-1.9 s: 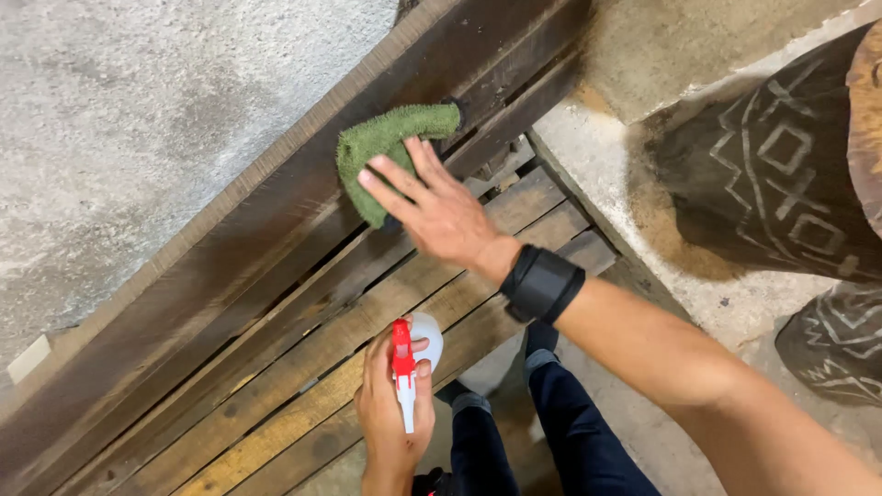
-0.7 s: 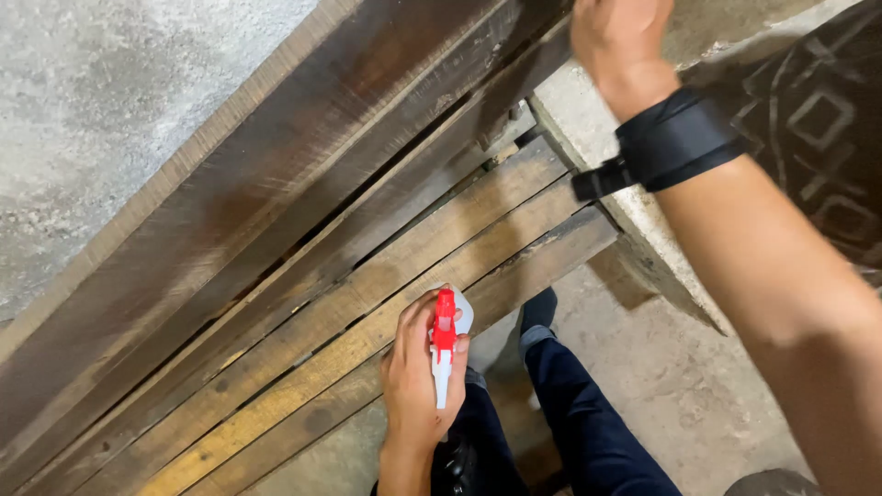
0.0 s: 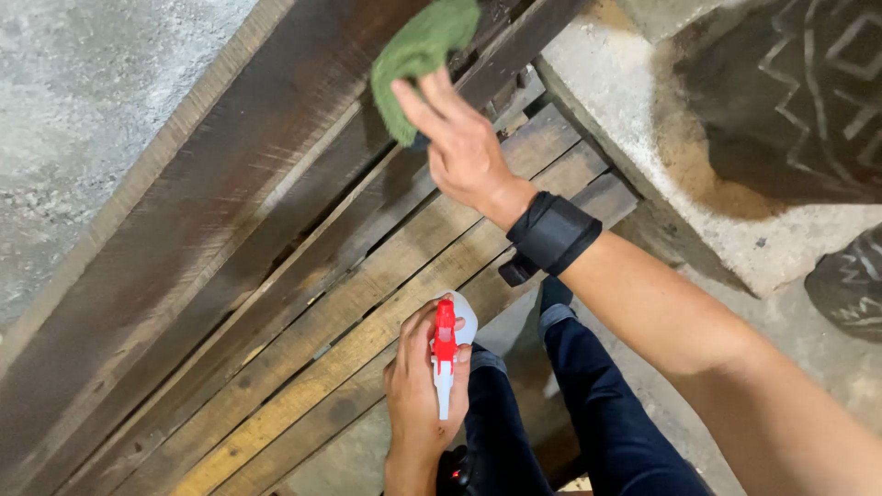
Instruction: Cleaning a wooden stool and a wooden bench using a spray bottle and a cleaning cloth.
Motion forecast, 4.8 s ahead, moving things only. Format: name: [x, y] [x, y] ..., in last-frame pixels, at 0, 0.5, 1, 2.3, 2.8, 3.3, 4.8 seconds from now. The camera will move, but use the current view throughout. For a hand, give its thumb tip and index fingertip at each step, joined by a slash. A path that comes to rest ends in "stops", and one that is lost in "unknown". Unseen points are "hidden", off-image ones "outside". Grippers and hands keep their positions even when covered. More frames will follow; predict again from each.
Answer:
white spray bottle with red nozzle: [449, 338] [437, 357] [431, 361] [550, 222] [544, 214] [474, 287] [500, 349]
green cleaning cloth: [418, 62] outside hidden [584, 230] [644, 47] hidden hidden
left hand: [463, 346]/[441, 307] [451, 364]/[428, 325] [444, 372]/[427, 336] [584, 233]/[538, 202] [576, 225]/[535, 187] [499, 295]/[462, 267] [514, 355]/[484, 327]
right hand: [454, 130]/[406, 72] outside unknown

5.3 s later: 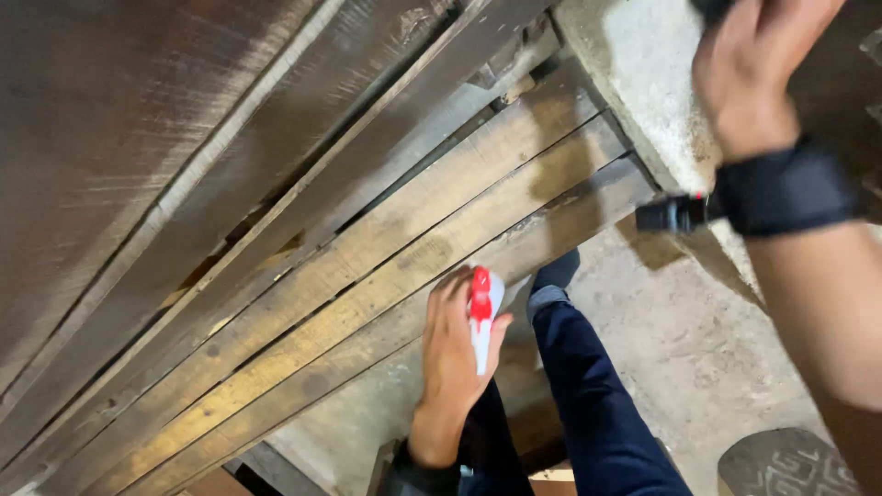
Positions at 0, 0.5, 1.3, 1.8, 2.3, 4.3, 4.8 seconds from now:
white spray bottle with red nozzle: [482, 303] [536, 223] [441, 269] [448, 287] [439, 313] [477, 320] [451, 336]
green cleaning cloth: hidden [625, 205] [658, 78] hidden hidden hidden [499, 67]
left hand: [506, 314]/[469, 269] [559, 231]/[520, 206] [458, 256]/[431, 258] [470, 289]/[439, 267] [458, 314]/[432, 287] [491, 324]/[462, 300] [464, 343]/[435, 316]

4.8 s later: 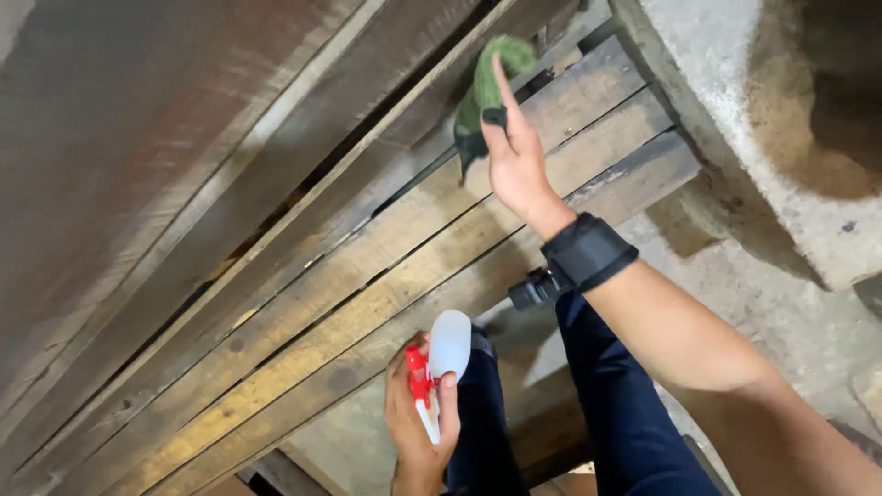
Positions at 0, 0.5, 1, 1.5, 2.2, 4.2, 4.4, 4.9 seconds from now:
white spray bottle with red nozzle: [434, 366] [429, 375] [410, 410] [469, 363] [469, 340] [340, 408] stops
green cleaning cloth: [485, 96] [569, 194] [592, 252] [588, 236] [681, 146] hidden [421, 36] [313, 192]
left hand: [446, 373]/[418, 347] [467, 389]/[422, 356] [459, 418]/[395, 385] [512, 386]/[460, 348] [499, 339]/[460, 315] [358, 414]/[318, 384] stops
right hand: [490, 123]/[500, 58] [590, 206]/[589, 181] [614, 266]/[613, 242] [610, 250]/[609, 230] [706, 158]/[721, 123] unknown

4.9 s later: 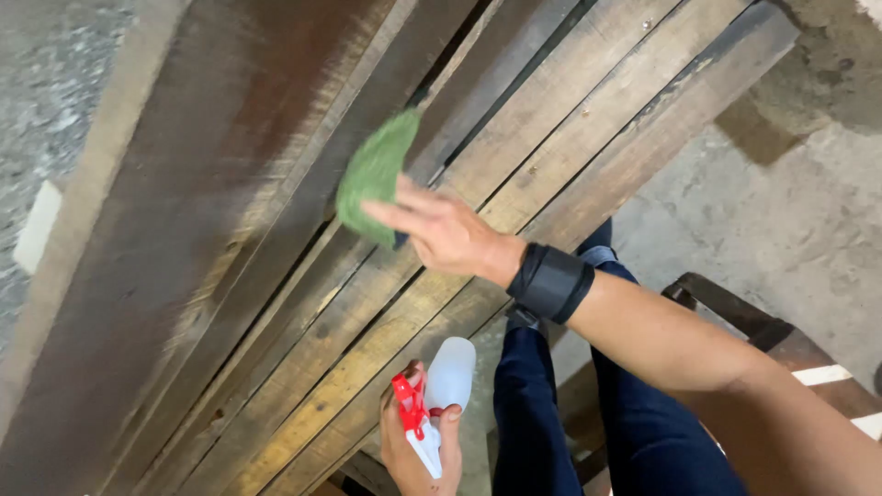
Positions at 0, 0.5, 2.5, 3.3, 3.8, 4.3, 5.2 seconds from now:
white spray bottle with red nozzle: [433, 397] [490, 357] [498, 398] [350, 483] [337, 494] [376, 447] [502, 375]
green cleaning cloth: [375, 179] [549, 215] [587, 8] [368, 218] [367, 212] [505, 188] [676, 209]
left hand: [453, 402]/[410, 375] [528, 366]/[477, 330] [524, 392]/[476, 369] [373, 486]/[335, 461] outside/[320, 472] [411, 451]/[358, 425] [559, 381]/[487, 359]
right hand: [425, 223]/[369, 198] [590, 251]/[556, 202] outside [360, 254]/[361, 210] [399, 244]/[369, 233] [544, 210]/[517, 162] [705, 232]/[695, 177]

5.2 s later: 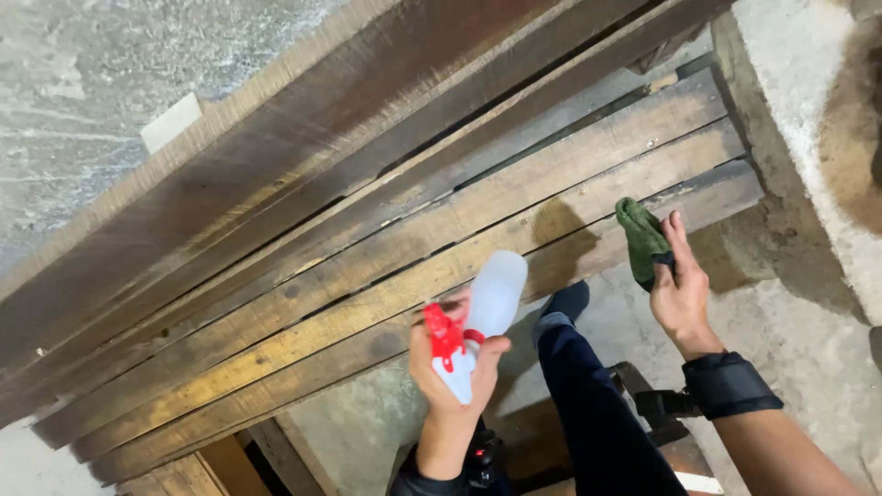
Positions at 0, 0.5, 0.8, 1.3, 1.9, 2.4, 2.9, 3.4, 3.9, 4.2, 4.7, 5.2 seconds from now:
white spray bottle with red nozzle: [471, 322] [391, 344] [350, 370] [251, 393] [237, 396] [316, 371] [367, 370] [308, 390] [328, 386] [334, 374] [348, 365] [271, 392]
green cleaning cloth: [644, 241] [681, 173] [701, 30] [312, 83] [237, 118] [375, 87] [493, 59] [326, 166] [427, 85] [546, 52] [453, 87] [356, 123]
left hand: [519, 337]/[462, 308] [405, 341]/[365, 326] [368, 372]/[319, 351] [264, 398]/[223, 370] [254, 400]/[216, 369] [333, 378]/[298, 351] [384, 377]/[350, 347] [324, 400]/[295, 370] [339, 393]/[310, 370] [345, 380]/[311, 359] [363, 375]/[329, 352] [286, 397]/[253, 369]
right hand: [661, 266]/[666, 218] [725, 174]/[729, 151] outside [303, 92]/[305, 55] [260, 154]/[261, 139] [557, 74]/[553, 87] [471, 98]/[498, 36] [354, 202]/[325, 187] [465, 115]/[438, 110] [619, 54]/[587, 58] [614, 8]/[612, 32] [352, 170]/[347, 152]

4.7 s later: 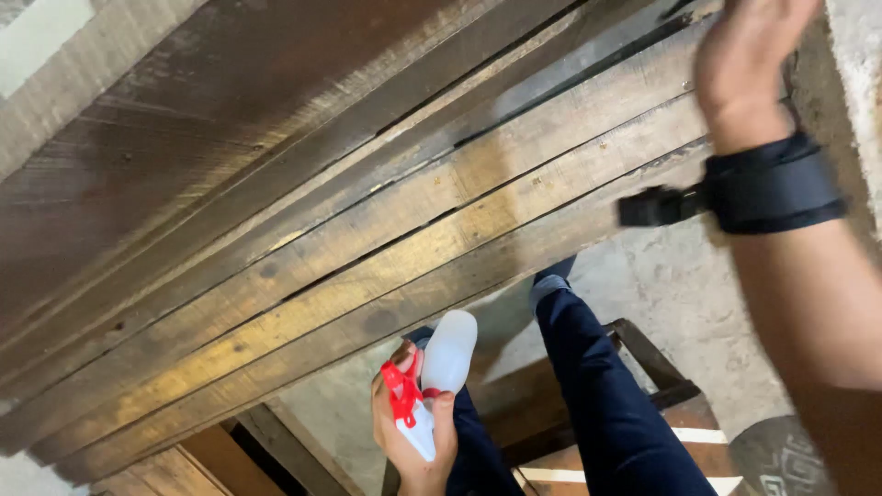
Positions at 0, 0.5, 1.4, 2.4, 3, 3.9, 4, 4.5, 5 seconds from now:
white spray bottle with red nozzle: [429, 376] [341, 411] [361, 354] [464, 276] [407, 337] [246, 401] [255, 391] [291, 384] [309, 379]
green cleaning cloth: [596, 44] [480, 81] [564, 272] [566, 241] [594, 99] [361, 162] [378, 146] [470, 101] hidden
left hand: [448, 387]/[404, 361] [361, 417]/[314, 383] [394, 361]/[344, 336] [497, 283]/[451, 267] [436, 344]/[402, 314] [273, 405]/[233, 376] [277, 396]/[236, 367] [314, 389]/[277, 359] [332, 384]/[292, 355]
right hand: outside [466, 142]/[458, 119] [572, 294]/[566, 276] [580, 255]/[571, 237] [622, 87]/[630, 69] [354, 176]/[391, 134] [390, 146]/[421, 111] [505, 76]/[490, 72] unknown

